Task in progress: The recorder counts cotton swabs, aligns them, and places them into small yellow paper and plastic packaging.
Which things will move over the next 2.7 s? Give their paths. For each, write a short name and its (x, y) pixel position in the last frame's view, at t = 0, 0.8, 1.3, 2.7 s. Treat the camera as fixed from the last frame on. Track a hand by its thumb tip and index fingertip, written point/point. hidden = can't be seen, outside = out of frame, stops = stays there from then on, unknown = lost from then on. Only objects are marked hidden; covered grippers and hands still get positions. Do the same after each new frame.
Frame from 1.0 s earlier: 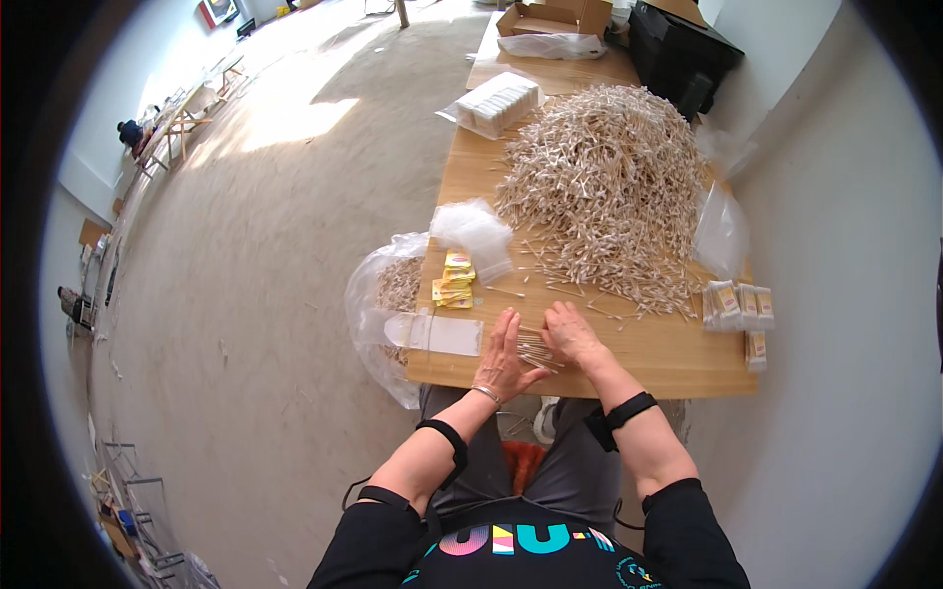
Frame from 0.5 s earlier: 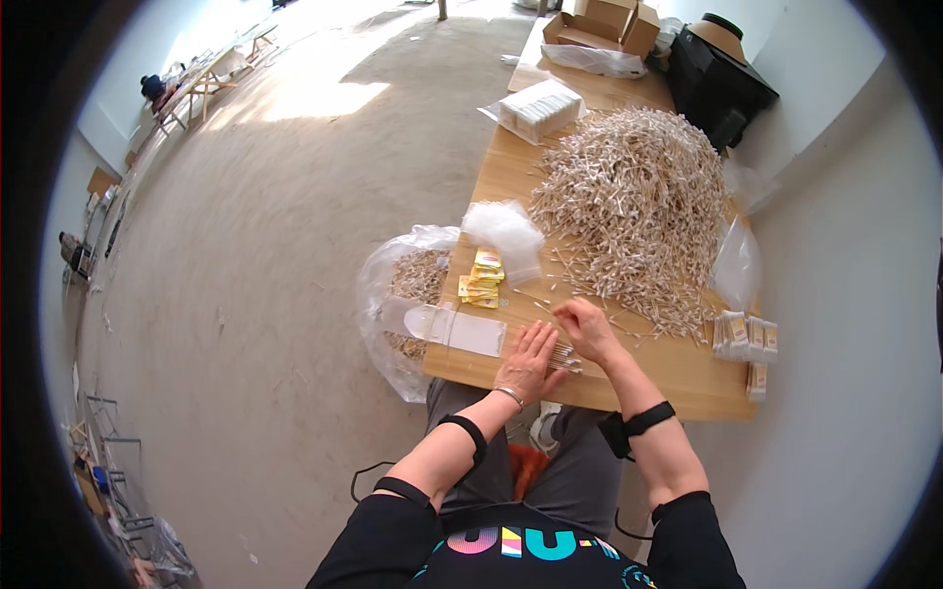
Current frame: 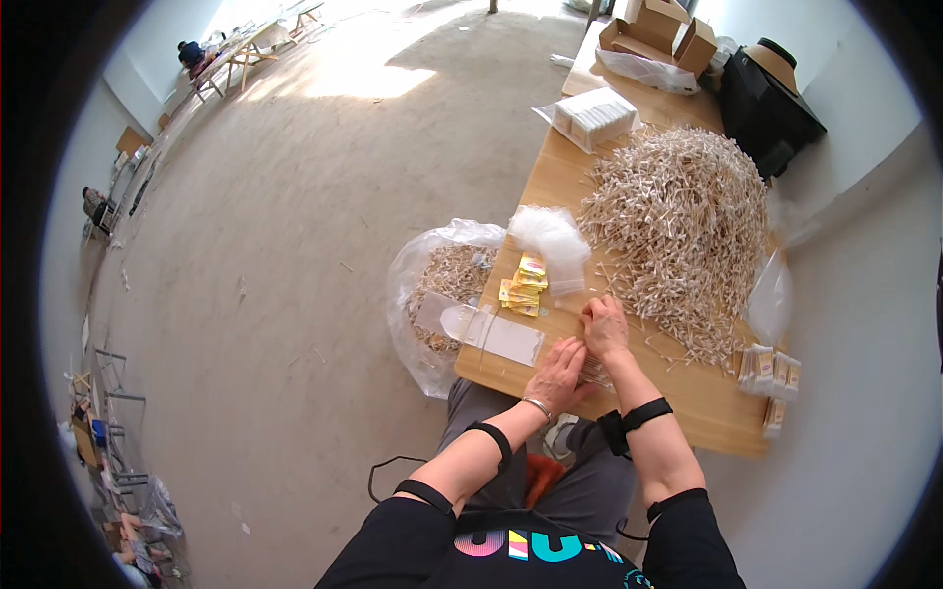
small bunch of cotton swabs: (592, 371) (583, 365) hidden (566, 350)
right hand: (583, 316)/(584, 311) (602, 353)/(610, 335) (613, 359)/(621, 342) (581, 343)/(594, 319)

